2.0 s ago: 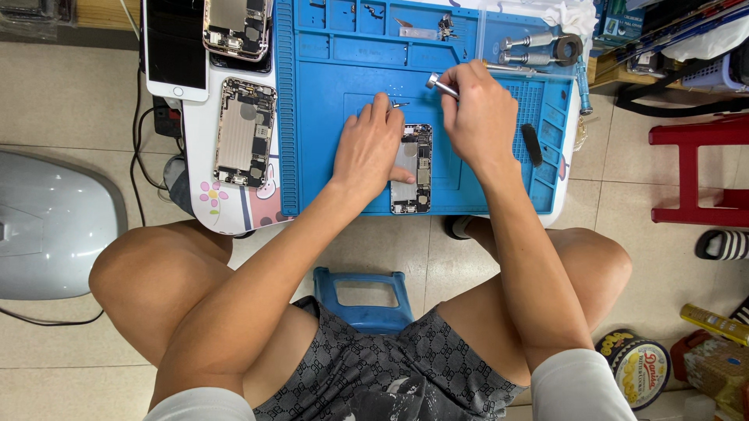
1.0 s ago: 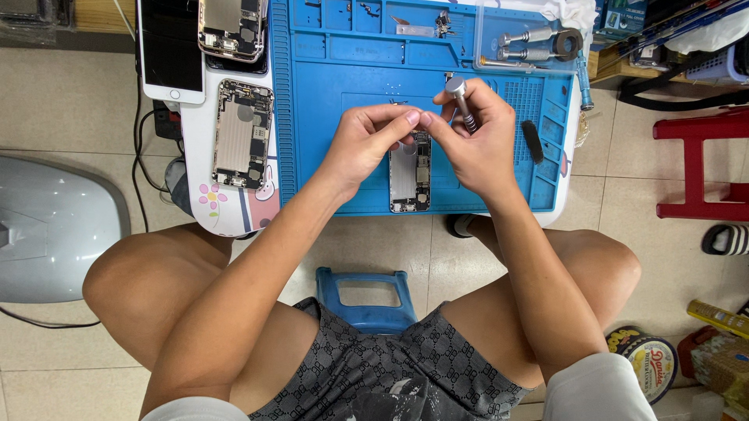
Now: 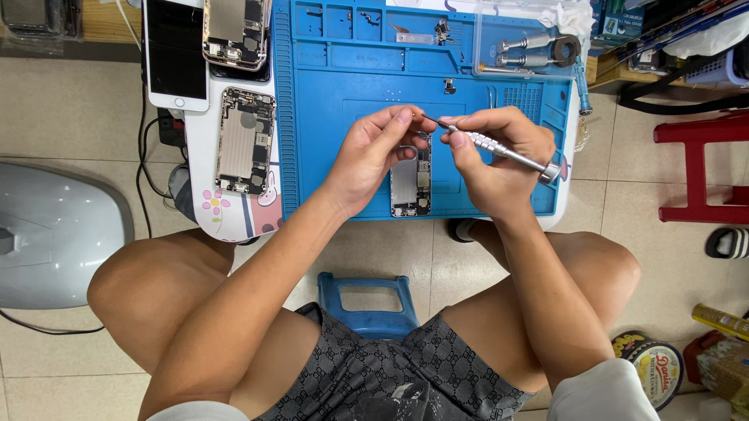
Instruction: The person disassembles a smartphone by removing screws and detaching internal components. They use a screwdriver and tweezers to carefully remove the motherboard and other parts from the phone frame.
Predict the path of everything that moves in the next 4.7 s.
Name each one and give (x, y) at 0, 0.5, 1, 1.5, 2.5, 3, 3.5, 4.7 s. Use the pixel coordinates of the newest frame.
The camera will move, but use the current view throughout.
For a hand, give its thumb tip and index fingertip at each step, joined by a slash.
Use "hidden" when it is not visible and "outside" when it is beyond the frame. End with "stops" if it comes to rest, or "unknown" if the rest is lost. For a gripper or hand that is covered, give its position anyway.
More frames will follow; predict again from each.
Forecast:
silver screwdriver: (494, 146) (489, 150) (490, 141) (499, 110) (449, 123) (446, 125) (439, 127) (467, 112)
left hand: (407, 111)/(426, 115) (410, 115)/(429, 117) (406, 113)/(431, 116) (403, 168)/(404, 141) stops
right hand: (450, 131)/(461, 128) (445, 129)/(454, 129) (449, 123)/(456, 123) (462, 105)/(465, 96) (426, 128)/(431, 131) (423, 128)/(426, 131) (420, 128)/(422, 124) (434, 118)/(447, 115)

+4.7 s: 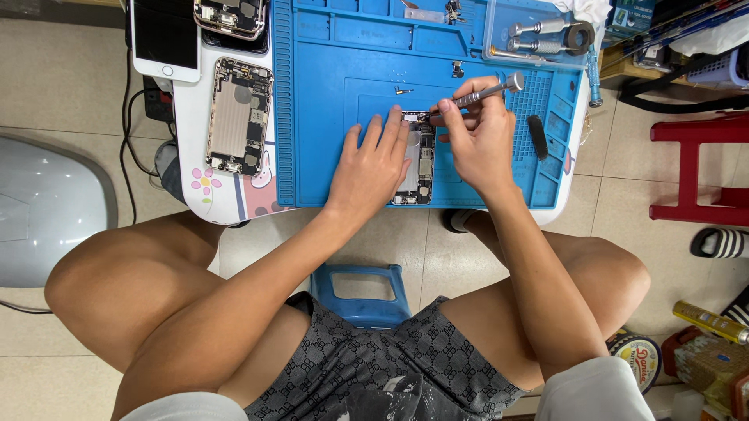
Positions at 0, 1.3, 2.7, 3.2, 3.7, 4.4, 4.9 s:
silver screwdriver: (477, 96) (504, 85) (609, 65) (544, 6) outside (549, 5) (549, 5)
curved metal tweezers: (504, 99) (504, 99) (504, 99) (504, 99) (504, 99) (505, 99) (418, 137)
left hand: (410, 157)/(405, 120) (436, 108)/(436, 104) (426, 106)/(427, 95) (407, 158)/(403, 114) (406, 158)/(397, 119) (401, 165)/(400, 126) (406, 196)/(398, 137)
right hand: (442, 101)/(456, 98) (465, 81)/(475, 84) (591, 50)/(592, 29) (548, 20)/outside (566, 12)/outside (502, 106)/(510, 106) (417, 135)/(416, 131)

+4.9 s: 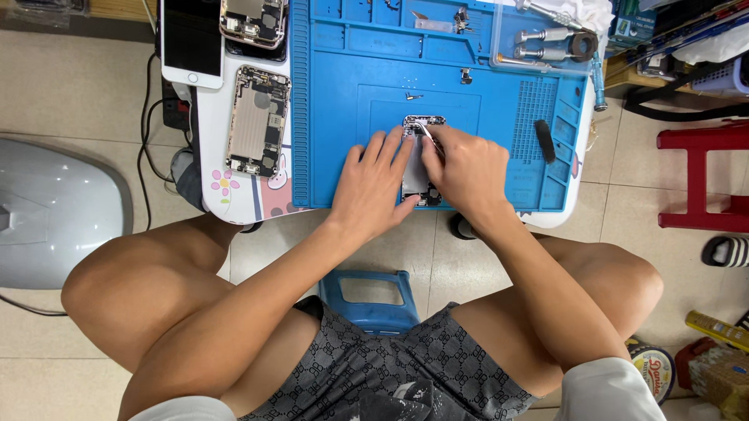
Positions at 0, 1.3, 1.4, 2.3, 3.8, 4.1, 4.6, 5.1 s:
blue screwdriver: (598, 83) (598, 83) (598, 83) (598, 83) (654, 47) (500, 94) (458, 105) (456, 106)
curved metal tweezers: (431, 138) (431, 139) (432, 139) (456, 130) (530, 123) hidden hidden hidden
left hand: (417, 198)/(409, 141) (416, 197)/(410, 136) (416, 196)/(411, 136) (417, 198)/(411, 136) (436, 186)/(430, 133) (437, 187)/(427, 125) stops
right hand: (428, 138)/(427, 135) (433, 139)/(436, 136) (433, 138)/(435, 137) (446, 128)/(451, 125) (639, 39)/(642, 35) (499, 84)/(503, 90) (449, 103)/(456, 101) (448, 103)/(454, 102)

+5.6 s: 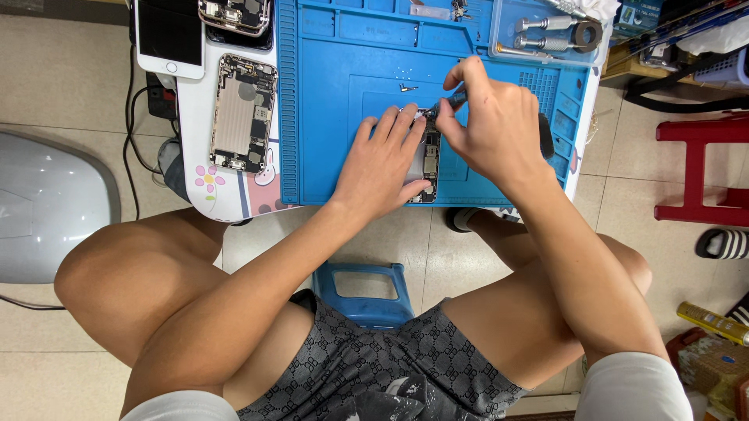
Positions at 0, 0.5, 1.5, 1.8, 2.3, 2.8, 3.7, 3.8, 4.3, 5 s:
blue screwdriver: (451, 102) (442, 94) (452, 101) (451, 100) (448, 102) (461, 95) (487, 81) (509, 68) (634, 25) (597, 28)
left hand: (430, 183)/(421, 117) (431, 183)/(418, 117) (430, 182)/(418, 118) (430, 182)/(418, 118) (429, 183)/(419, 118) (430, 181)/(420, 117) (459, 147)/(437, 90) (459, 149)/(438, 88) (443, 143)/(432, 98) (397, 120)/(409, 123)
right hand: (446, 101)/(456, 85) (438, 100)/(435, 69) (434, 97)/(451, 82) (437, 94)/(452, 88) (442, 109)/(448, 90) (459, 100)/(463, 87) (481, 83)/(489, 77) (498, 65)/(508, 67) (625, 13)/(626, 11) (597, 32)/(608, 24)

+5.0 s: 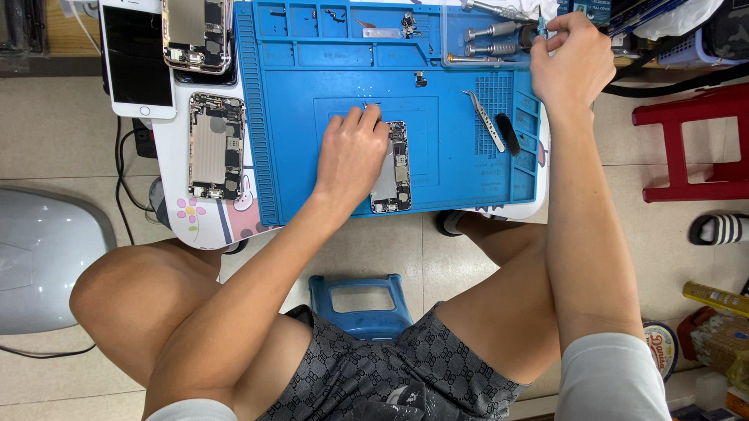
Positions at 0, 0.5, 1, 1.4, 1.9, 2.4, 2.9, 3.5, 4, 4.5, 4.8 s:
blue screwdriver: (542, 32) (543, 30) (540, 51) stops
phone motherboard: (400, 160) (400, 160) (406, 161) (407, 162) (411, 169) (418, 173) (430, 179) (432, 201) (426, 201) (448, 179) (439, 176)
left hand: (364, 137)/(376, 138) (363, 135)/(378, 128) (394, 137)/(392, 133) (394, 148)/(397, 127) (383, 189)/(386, 183) (396, 198)/(395, 187) (398, 198)/(396, 187) (397, 196)/(401, 193) (400, 195)/(403, 195) (398, 195)/(402, 192) (387, 155)/(405, 160)
right hand: (541, 35)/(550, 26) (540, 38)/(556, 27) (416, 146)/(412, 117) (412, 148)/(409, 147) (423, 155)/(415, 154) (429, 174)/(425, 165) (450, 176)/(454, 176) (449, 202)/(459, 215) (436, 205)/(430, 200) (441, 182)/(439, 175) (426, 182)/(421, 180)

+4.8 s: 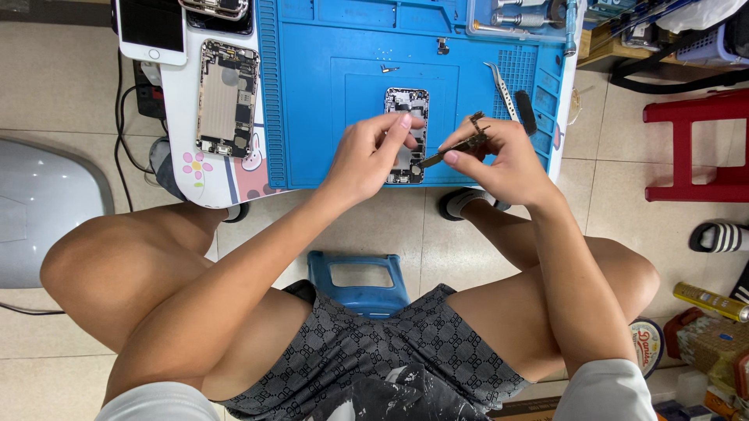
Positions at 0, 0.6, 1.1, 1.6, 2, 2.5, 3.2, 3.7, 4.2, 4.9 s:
phone motherboard: (456, 147) (380, 46) (387, 52) (387, 53) (386, 57) (385, 52) (380, 67) (386, 71) (335, 49) (335, 47)
left hand: (407, 120)/(424, 128) (363, 69)/(385, 83) (368, 74)/(391, 80) (369, 75)/(391, 94) (369, 76)/(391, 88) (367, 74)/(390, 86) (372, 80)/(373, 60) (382, 90)/(375, 71) (343, 57)/(352, 51) (341, 54)/(352, 48)
right hand: (444, 152)/(439, 149) (425, 102)/(423, 101) (414, 98)/(417, 101) (404, 112)/(414, 110) (413, 110)/(420, 113) (431, 101)/(432, 112) (455, 53)/(444, 66) (426, 64)/(424, 51) (400, 56)/(396, 58) (394, 63)/(404, 70)

